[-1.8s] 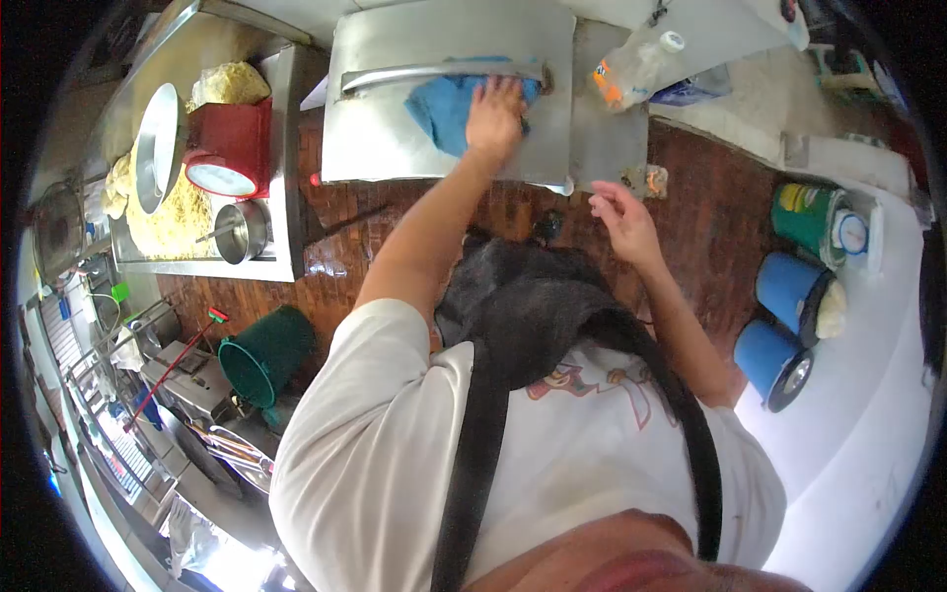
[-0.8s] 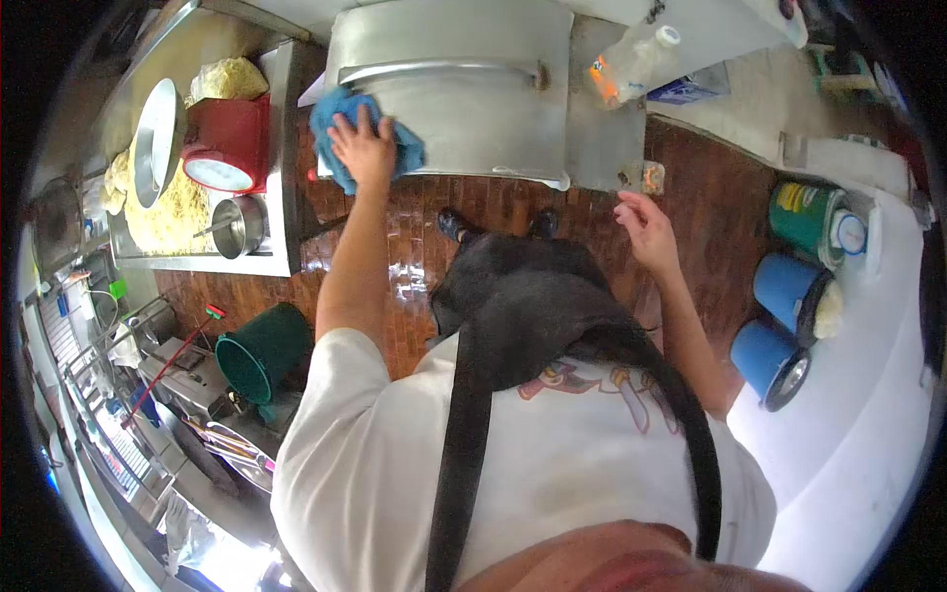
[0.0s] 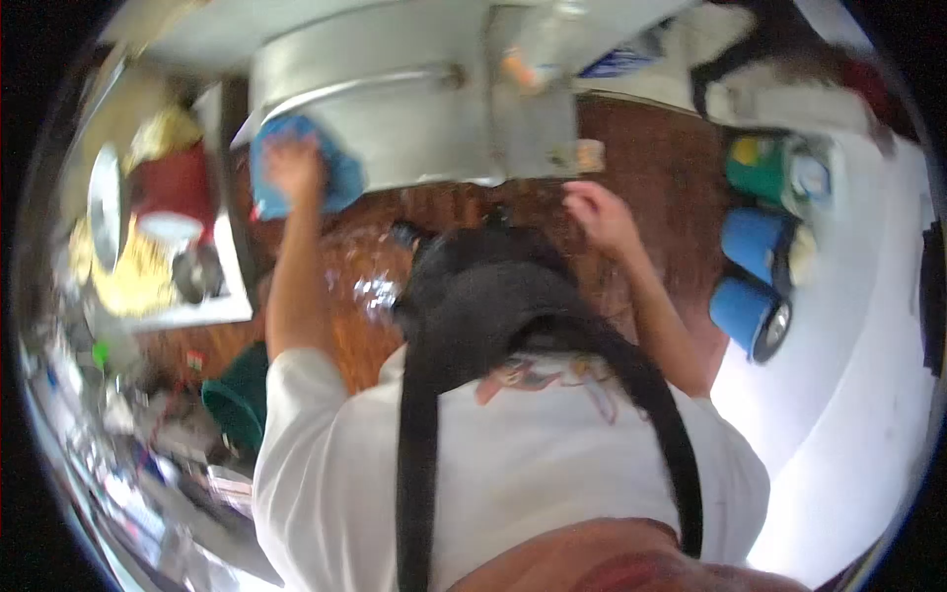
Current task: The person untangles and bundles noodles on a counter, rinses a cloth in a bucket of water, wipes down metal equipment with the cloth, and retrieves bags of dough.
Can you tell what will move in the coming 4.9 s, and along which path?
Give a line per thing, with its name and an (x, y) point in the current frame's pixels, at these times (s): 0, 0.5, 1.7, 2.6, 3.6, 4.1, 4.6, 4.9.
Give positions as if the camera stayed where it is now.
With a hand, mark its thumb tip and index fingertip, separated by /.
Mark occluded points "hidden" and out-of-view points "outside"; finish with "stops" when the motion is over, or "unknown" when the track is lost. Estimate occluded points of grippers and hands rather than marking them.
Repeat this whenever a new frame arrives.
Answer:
blue cloth: (303, 167) (282, 196) (269, 74) (257, 130) (454, 116) (307, 164) (290, 189) (295, 193)
left hand: (314, 142)/(295, 132) (282, 179)/(261, 175) (281, 68)/(268, 55) (270, 150)/(264, 124) (501, 108)/(499, 82) (328, 132)/(297, 131) (308, 165)/(281, 162) (312, 162)/(284, 163)
right hand: (572, 202)/(569, 187) (569, 186)/(565, 175) (494, 169)/(495, 154) (541, 163)/(537, 149) (640, 194)/(636, 179) (582, 164)/(573, 150) (352, 95)/(330, 66) (350, 108)/(318, 86)

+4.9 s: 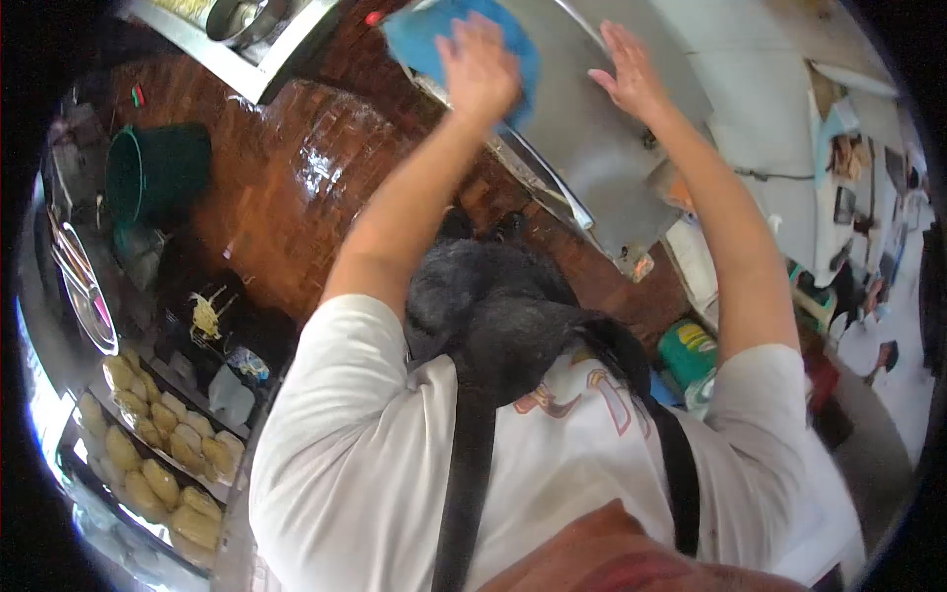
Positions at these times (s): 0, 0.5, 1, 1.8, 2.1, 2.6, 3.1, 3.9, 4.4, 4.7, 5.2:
blue cloth: (459, 53) (472, 84) (543, 162) (462, 91) (508, 156) (440, 74) (456, 108) (531, 211) (553, 213) (557, 208) (458, 125)
left hand: (508, 54)/(489, 23) (433, 46)/(410, 37) (509, 135)/(520, 124) (437, 96)/(463, 85) (491, 127)/(503, 115) (412, 72)/(420, 48) (439, 95)/(453, 69) (516, 197)/(529, 191) (533, 194)/(544, 184) (535, 195)/(557, 189) (446, 126)/(451, 119)
right hand: (592, 67)/(603, 26) (586, 71)/(598, 28) (585, 72)/(593, 28) (596, 69)/(594, 28) (599, 69)/(596, 26) (594, 60)/(590, 19) (594, 51)/(585, 14) (590, 49)/(581, 19) (582, 51)/(575, 22) (585, 49)/(575, 20) (593, 49)/(580, 13)

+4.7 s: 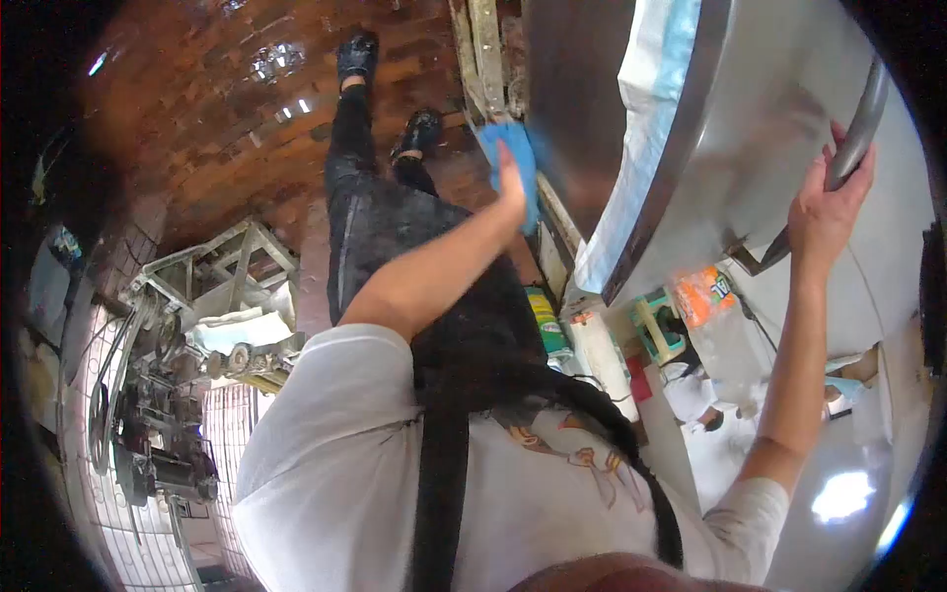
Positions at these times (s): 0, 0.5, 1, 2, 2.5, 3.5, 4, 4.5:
blue cloth: (512, 172) outside outside (515, 103) (498, 70) outside outside (499, 78)
left hand: (498, 142)/(525, 144) outside outside (523, 59)/(526, 52) (507, 97)/(514, 89) outside (480, 0)/outside (475, 47)/(500, 46)

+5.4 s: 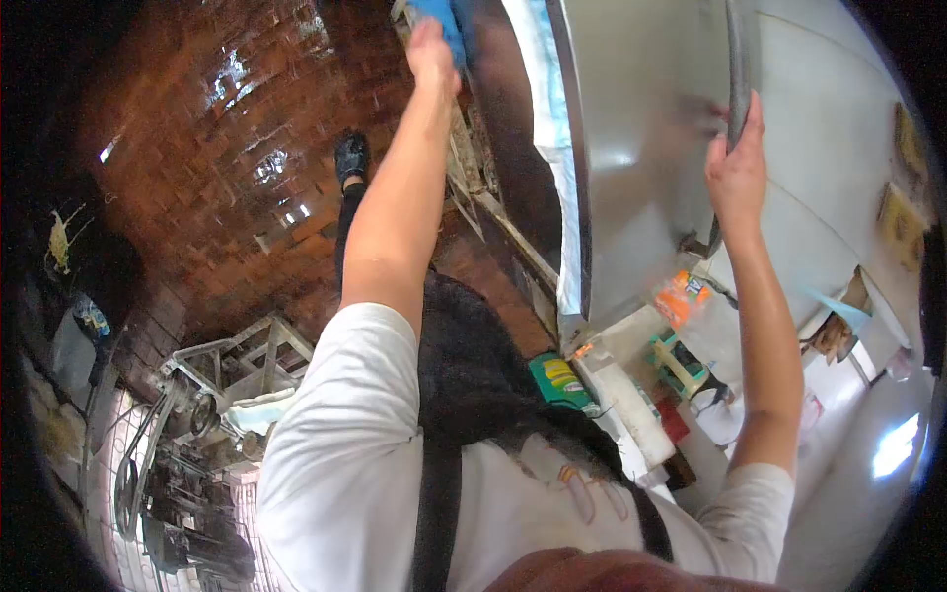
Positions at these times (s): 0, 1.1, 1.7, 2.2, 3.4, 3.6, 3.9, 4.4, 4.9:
blue cloth: (441, 24) outside (629, 72) (772, 108) (63, 147) (62, 241) hidden hidden hidden
left hand: (434, 21)/(438, 20) (685, 57)/(710, 37) (607, 51)/(649, 63) (755, 132)/(759, 126) unknown
right hand: (722, 134)/(755, 93) (735, 323)/(786, 294) (708, 390)/(733, 370) (756, 352)/(779, 337) outside unknown

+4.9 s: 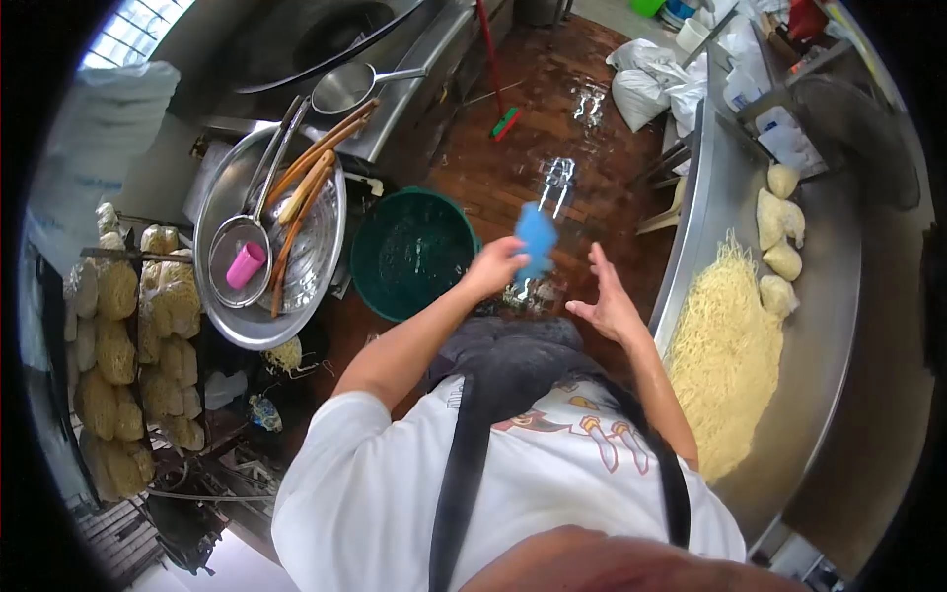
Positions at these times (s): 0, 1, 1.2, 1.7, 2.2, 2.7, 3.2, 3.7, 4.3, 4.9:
blue cloth: (534, 241) (543, 37) (526, 23) (401, 49) (373, 120) (381, 102) (385, 115) (365, 113) (337, 37) (342, 71)
long-handled metal saucepan: (343, 89) (343, 84) (348, 75) (423, 90) (422, 272) (419, 264) (412, 247) (393, 245) (337, 94) (346, 59)
left hand: (526, 258)/(525, 250) (370, 77)/(383, 83) (375, 67)/(385, 71) (473, 91)/(470, 103) (447, 246)/(452, 251) (438, 259)/(442, 264) (435, 246)/(435, 253) (440, 231)/(435, 238) (404, 79)/(390, 99) (391, 58)/(388, 69)
right hand: (574, 303)/(598, 245) (560, 37)/(545, 25) (540, 21)/(525, 11) (410, 43)/(392, 40) (376, 111)/(365, 104) (398, 99)/(390, 92) (384, 107)/(376, 102) (376, 108)/(363, 105) (337, 21)/(333, 27) (348, 63)/(327, 62)

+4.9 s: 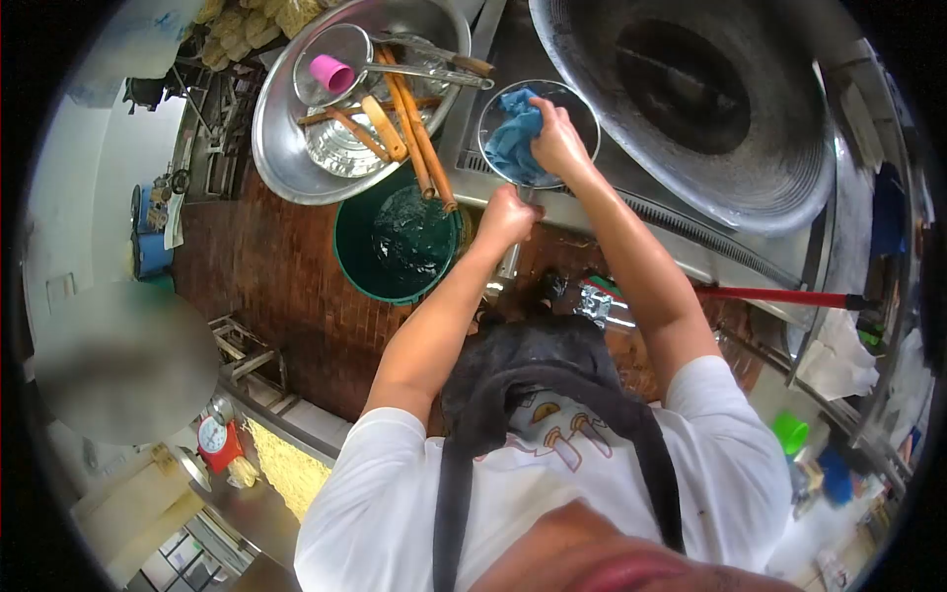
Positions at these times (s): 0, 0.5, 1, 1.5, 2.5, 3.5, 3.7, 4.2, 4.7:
blue cloth: (515, 135) (516, 128) (517, 108) (528, 126) hidden (516, 125) (510, 121) (511, 121) hidden
long-handled metal saucepan: (539, 135) (531, 128) (524, 122) stops
left hand: (541, 210)/(527, 206) (530, 175)/(511, 165) (509, 120)/(513, 124) (521, 133)/(518, 133) (530, 130)/(520, 125) (512, 122)/(507, 120) (497, 107)/(494, 100) (495, 98)/(491, 91) (504, 120)/(499, 120)
right hand: (536, 138)/(534, 103) (534, 126)/(537, 121) (526, 117)/(524, 100) (530, 121)/(536, 108) (521, 125)/(533, 121) (523, 110)/(522, 99) (527, 133)/(526, 121) (528, 122)/(523, 109) (517, 131)/(518, 128)

